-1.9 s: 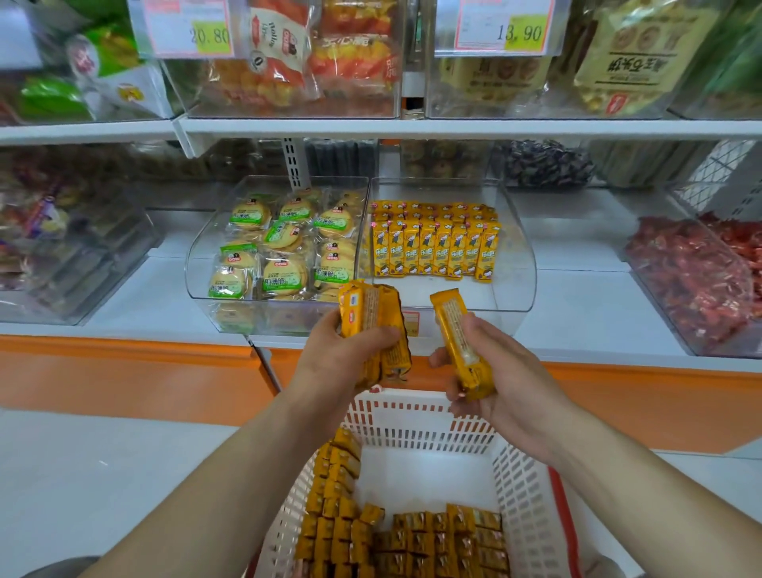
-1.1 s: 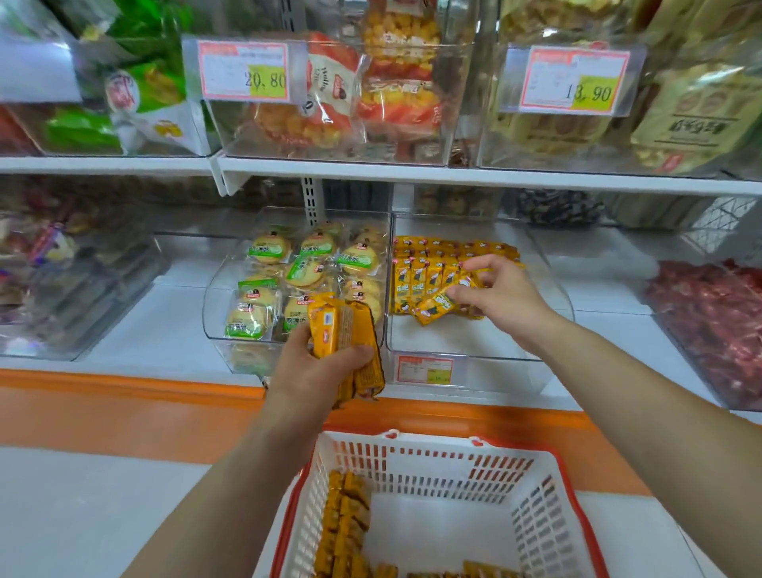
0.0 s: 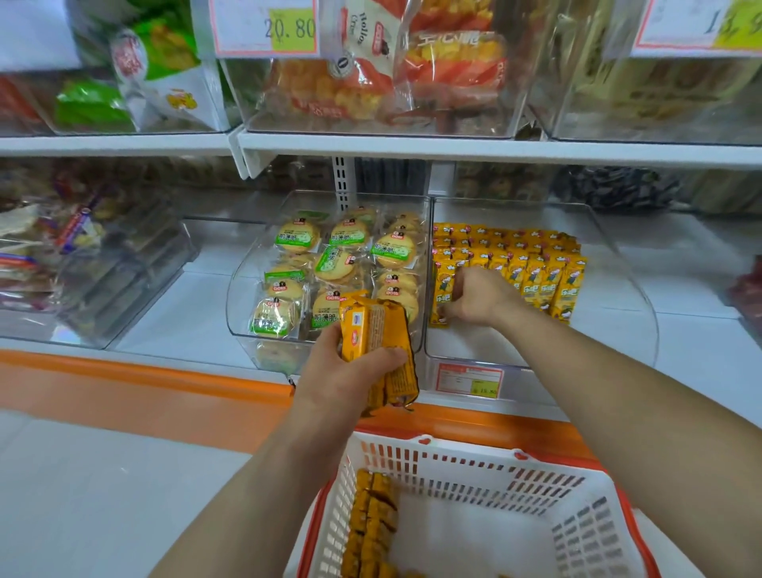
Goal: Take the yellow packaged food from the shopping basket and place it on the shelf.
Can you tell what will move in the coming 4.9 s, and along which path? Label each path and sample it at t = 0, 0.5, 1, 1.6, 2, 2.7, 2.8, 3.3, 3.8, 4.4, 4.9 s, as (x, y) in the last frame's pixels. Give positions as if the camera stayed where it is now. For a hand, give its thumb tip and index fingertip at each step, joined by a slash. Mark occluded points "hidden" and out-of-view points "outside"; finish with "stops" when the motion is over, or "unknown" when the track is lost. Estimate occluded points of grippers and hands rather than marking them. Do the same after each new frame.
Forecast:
yellow snack packet: (400, 353) (486, 398) (528, 387) (528, 352) (488, 408) (460, 288) stops
yellow snack packet: (376, 334) (459, 369) (464, 375) (444, 370) (432, 354) (406, 329) (406, 328) (471, 369) (560, 360) (546, 313) (481, 292)
yellow snack packet: (355, 331) (435, 360) (429, 365) (395, 356) (386, 347) (367, 320) (369, 319) (428, 354) (445, 360) (445, 355) (420, 340)
left hand: (402, 350)/(383, 326) (499, 402)/(476, 358) (501, 402)/(476, 373) (454, 368)/(443, 357) (442, 352)/(436, 344) (419, 324)/(408, 321) (419, 322)/(410, 324) (489, 367)/(489, 362) (508, 375)/(498, 356) (497, 370)/(475, 360) (443, 349)/(418, 312)
right hand: (439, 310)/(457, 302) (483, 368)/(471, 336) (532, 357)/(514, 318) (548, 351)/(580, 343) (476, 406)/(465, 330) (456, 291)/(465, 253) (457, 293)/(469, 257) (508, 345)/(497, 321) (604, 350)/(598, 335) (556, 295)/(576, 274) (476, 287)/(480, 260)

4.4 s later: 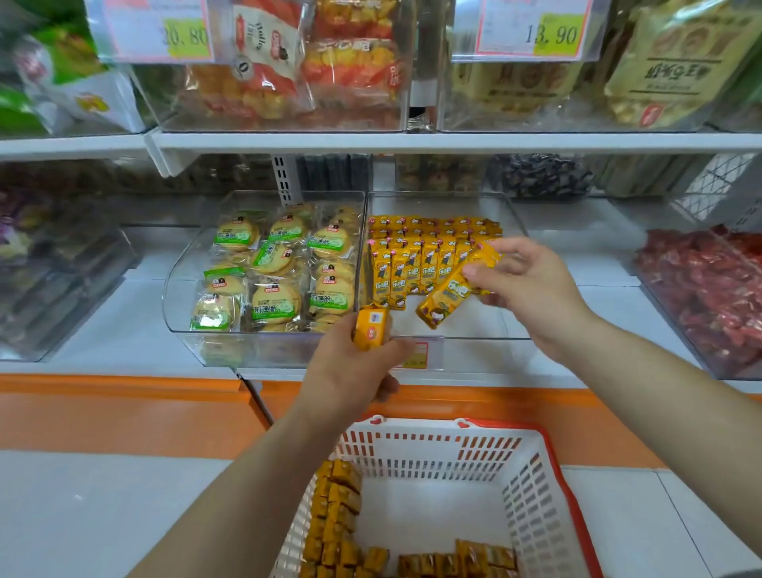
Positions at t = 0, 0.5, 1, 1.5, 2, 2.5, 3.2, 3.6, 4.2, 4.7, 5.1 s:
yellow snack packet: (457, 286) (416, 277) stops
yellow snack packet: (371, 330) (351, 320) (371, 329) (456, 343) (443, 317) (432, 279) stops
yellow snack packet: hidden hidden hidden hidden hidden hidden hidden hidden hidden (438, 536) (434, 495)
yellow snack packet: hidden hidden hidden hidden hidden hidden hidden hidden hidden (439, 554) (426, 517)
yellow snack packet: hidden hidden hidden hidden hidden hidden hidden hidden hidden (401, 536) (398, 501)
left hand: (412, 338)/(395, 332) (367, 325)/(347, 295) (390, 335)/(373, 301) (475, 373)/(456, 333) (443, 333)/(427, 316) (393, 330)/(357, 303) (415, 413)/(407, 392) (403, 549)/(386, 519) outside/(433, 554) (415, 535)/(401, 506) (399, 480)/(384, 469)
right hand: (462, 269)/(479, 250) (411, 272)/(413, 247) (421, 294)/(426, 276) (454, 327)/(455, 319) (455, 300)/(460, 277) (434, 267)/(430, 254) (435, 387)/(437, 373) (439, 534)/(443, 517) (439, 559)/(444, 555) (445, 530)/(442, 535) (434, 499)/(428, 507)

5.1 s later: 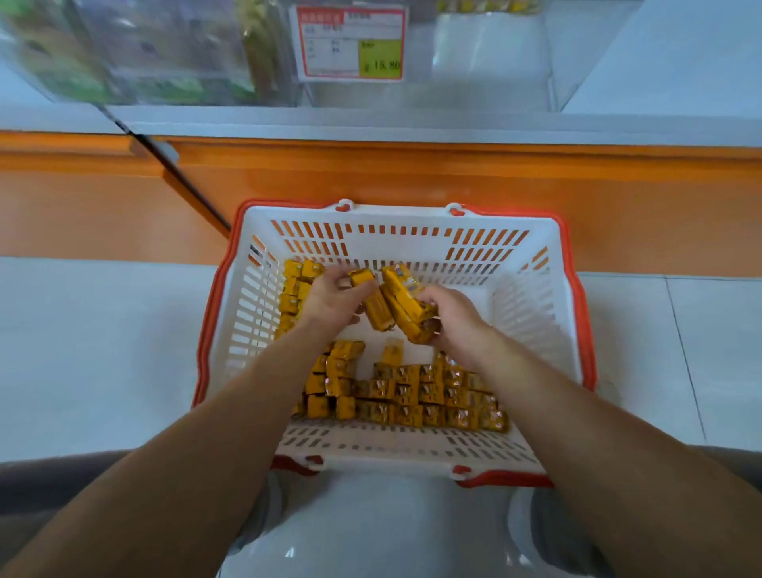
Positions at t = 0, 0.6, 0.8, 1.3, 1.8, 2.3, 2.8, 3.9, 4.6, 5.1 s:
yellow snack packet: (413, 292) (435, 325) (431, 329) (440, 290) (474, 157) (444, 47) outside outside outside outside
yellow snack packet: (402, 312) (433, 341) (430, 343) (426, 304) (444, 188) outside outside outside outside outside
yellow snack packet: hidden hidden hidden (409, 313) (400, 204) (304, 38) outside outside outside outside
yellow snack packet: (373, 299) (398, 323) (399, 339) (387, 299) (348, 143) outside outside outside outside outside
yellow snack packet: hidden hidden (343, 327) (353, 329) (362, 331) stops
left hand: (374, 278)/(359, 268) (412, 333)/(388, 334) (417, 343)/(394, 351) (403, 295)/(396, 293) (416, 180)/(403, 161) outside outside outside outside outside
right hand: (414, 295)/(406, 303) (441, 326)/(439, 339) (438, 329)/(434, 338) (438, 301)/(431, 297) (476, 188)/(457, 183) (441, 65)/(415, 19) outside outside outside outside

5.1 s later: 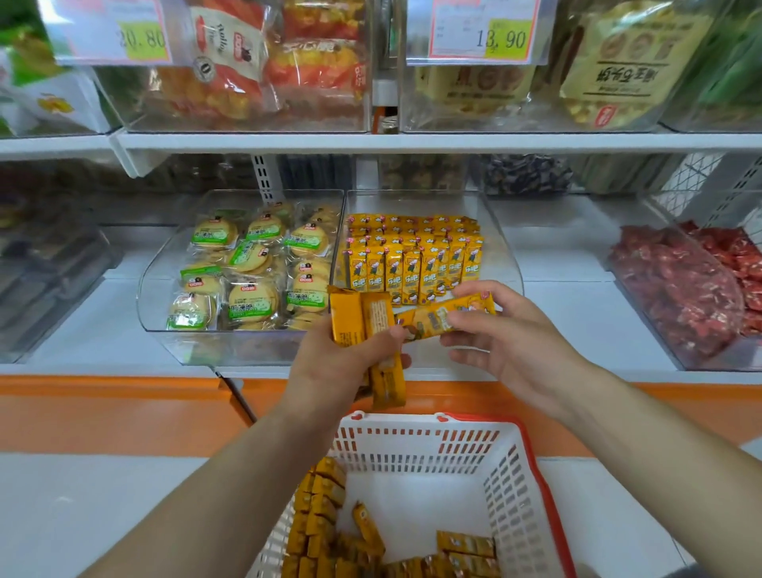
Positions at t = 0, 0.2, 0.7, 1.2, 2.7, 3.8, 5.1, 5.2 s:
yellow snack packet: (445, 316) (449, 299) (446, 273) stops
yellow snack packet: (383, 348) (388, 355) (377, 330) (375, 324) (451, 338) (465, 277) (459, 276) (459, 276)
yellow snack packet: (348, 322) (356, 327) (341, 305) (335, 303) (405, 344) (382, 307) (500, 294) (527, 274)
left hand: (401, 330)/(387, 318) (404, 339)/(387, 325) (376, 324)/(367, 308) (368, 315)/(362, 300) (440, 356)/(431, 351) (400, 312)/(385, 294) (471, 290)/(458, 268) (470, 282)/(459, 261)
right hand: (448, 315)/(449, 289) (457, 293)/(466, 274) (456, 260)/(447, 240) (440, 271)/(449, 236) (462, 314)/(463, 292) (464, 261)/(460, 239) (499, 274)/(506, 244) (524, 260)/(540, 233)

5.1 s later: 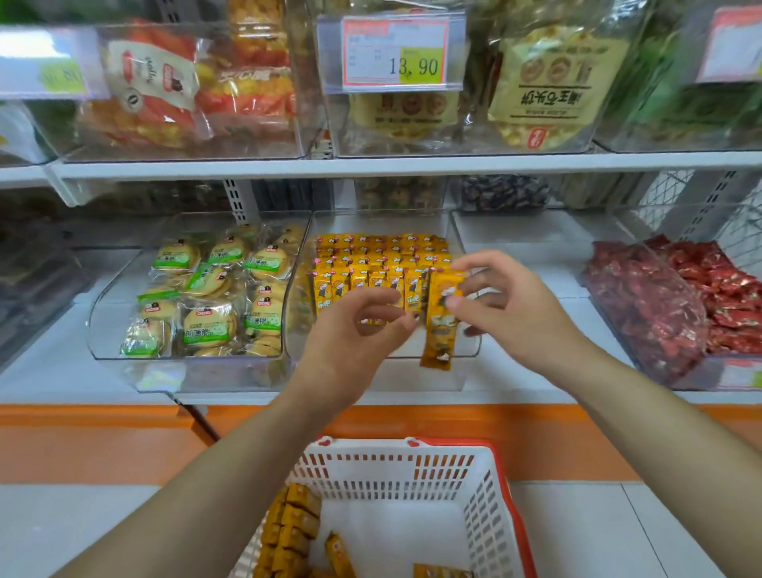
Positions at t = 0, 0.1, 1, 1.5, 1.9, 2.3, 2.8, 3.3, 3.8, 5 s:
yellow snack packet: (442, 318) (471, 296) (446, 271) (442, 292) stops
left hand: (414, 314)/(404, 291) (421, 303)/(412, 283) (430, 297)/(422, 263) (429, 294)/(420, 260) (448, 313)/(443, 244) (447, 311)/(447, 244) (409, 315)/(423, 244) (313, 325)/(289, 269) (306, 328)/(292, 295) (325, 549)/(319, 524)
right hand: (445, 296)/(449, 266) (473, 281)/(487, 254) (447, 274)/(441, 253) (436, 279)/(441, 262) (443, 326)/(456, 257) (444, 326)/(465, 256) (441, 324)/(462, 255) (358, 314)/(360, 244) (339, 323)/(328, 251) (387, 560)/(395, 531)

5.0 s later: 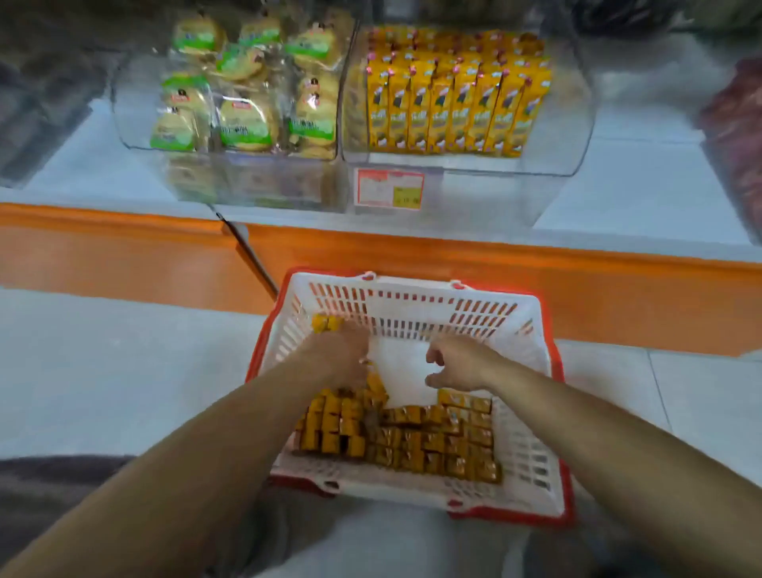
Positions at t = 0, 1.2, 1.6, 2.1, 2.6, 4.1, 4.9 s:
yellow snack packet: hidden (433, 347) (433, 292) (461, 192) (454, 123) (350, 43) (350, 43)
yellow snack packet: hidden (407, 362) (404, 322) (408, 246) (383, 200) (385, 162) (429, 76)
yellow snack packets: hidden (392, 347) (380, 301) (370, 232) (344, 182) (342, 153) (322, 145)
left hand: (367, 366)/(361, 348) (410, 341)/(395, 341) (418, 283)/(400, 274) (424, 218)/(360, 161) (393, 187)/(340, 116) (396, 139)/(347, 83) (361, 118)/(305, 72)
right hand: (423, 380)/(430, 361) (440, 350)/(433, 351) (414, 315)/(415, 308) (431, 262)/(433, 231) (441, 115)/(460, 102) (381, 152)/(396, 63) (430, 86)/(451, 34)

